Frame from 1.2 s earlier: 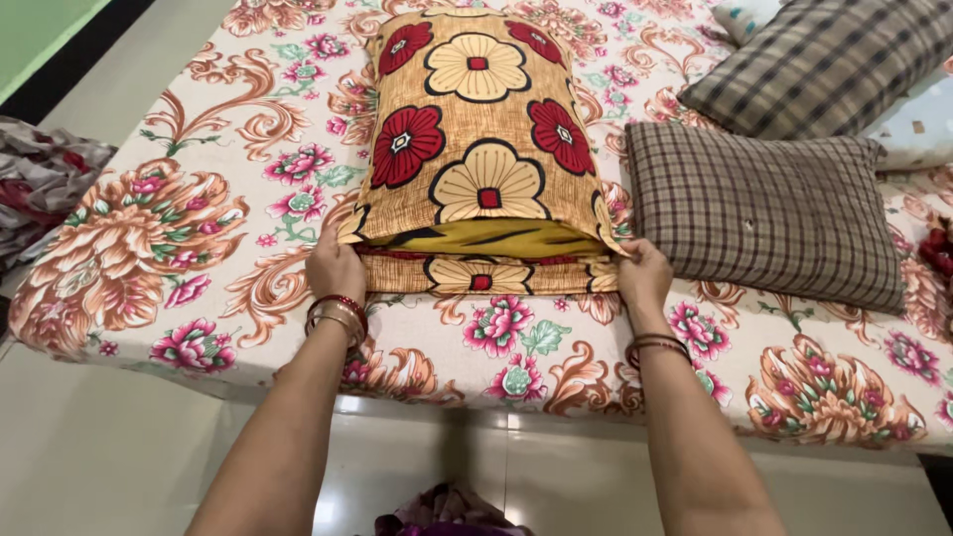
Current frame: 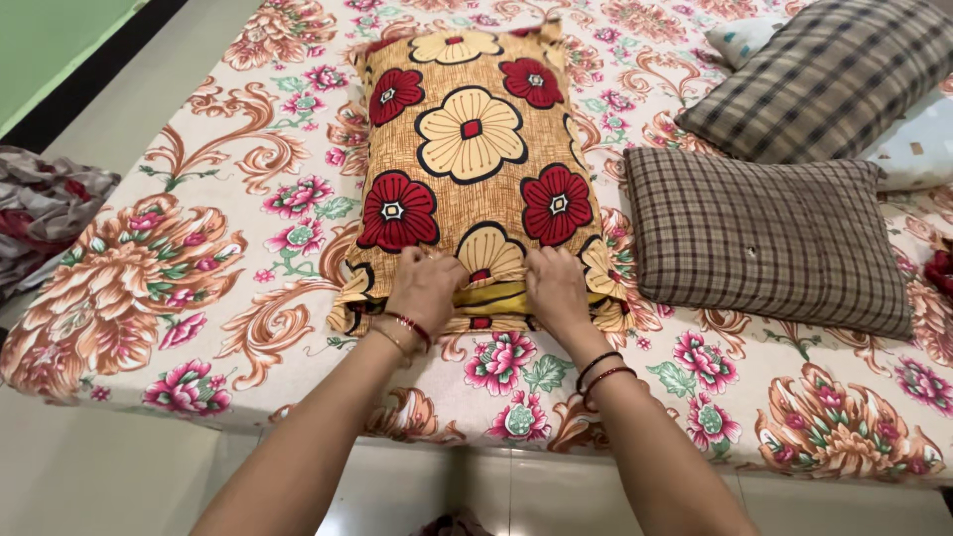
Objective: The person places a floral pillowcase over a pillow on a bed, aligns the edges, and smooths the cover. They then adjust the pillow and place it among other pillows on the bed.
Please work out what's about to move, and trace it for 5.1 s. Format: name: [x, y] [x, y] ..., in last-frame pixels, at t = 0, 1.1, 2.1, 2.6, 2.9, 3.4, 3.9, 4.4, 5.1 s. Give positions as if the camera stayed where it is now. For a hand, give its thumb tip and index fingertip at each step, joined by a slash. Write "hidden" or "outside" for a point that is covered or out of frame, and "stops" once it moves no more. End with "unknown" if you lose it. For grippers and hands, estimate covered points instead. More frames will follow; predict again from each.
pillow in tan floral pillowcase: [471, 171] [472, 189] [482, 188] [482, 186] [505, 167] [571, 171] [521, 211] [538, 227] [531, 231]
left hand: [448, 281]/[463, 285] [508, 255]/[525, 183] [490, 226]/[464, 173] [421, 240]/[402, 234] [455, 173]/[448, 170] [350, 122]/[323, 112] [372, 196]/[373, 209] [355, 212]/[383, 236] [382, 213]/[393, 216]
right hand: [530, 269]/[531, 269] [608, 229]/[594, 224] [603, 275]/[621, 240] [448, 311]/[470, 222] [521, 205]/[531, 178] [785, 151]/[766, 144] [686, 211]/[726, 198] [752, 256]/[754, 261] [685, 249]/[704, 243]

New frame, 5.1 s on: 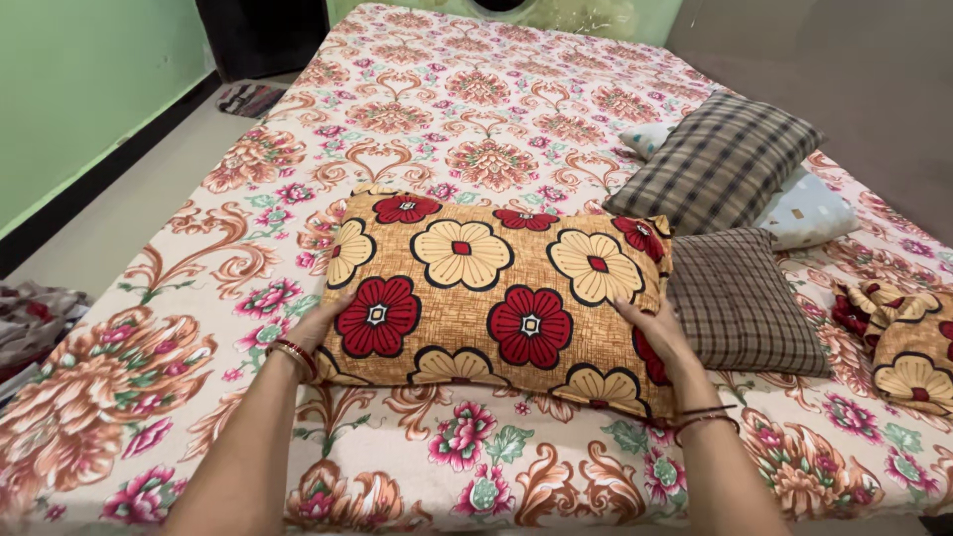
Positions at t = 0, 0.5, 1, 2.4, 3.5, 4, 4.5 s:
pillow in tan floral pillowcase: [491, 298] [452, 287] [336, 137] [360, 172] stops
brown small-check pillow: [730, 302] [730, 302] [730, 302] [682, 273] [693, 256] [656, 252] [639, 259]
left hand: [350, 292]/[360, 294] [250, 286]/[255, 276] [351, 239]/[321, 194] [580, 306]/[566, 288] [556, 237]/[535, 227] [577, 294]/[546, 257] [573, 292]/[540, 262]
right hand: [619, 301]/[637, 295] [603, 299]/[589, 296] [366, 244]/[372, 228] [702, 329]/[745, 311] [693, 349]/[698, 355] [636, 322]/[644, 343] [696, 307]/[702, 313]

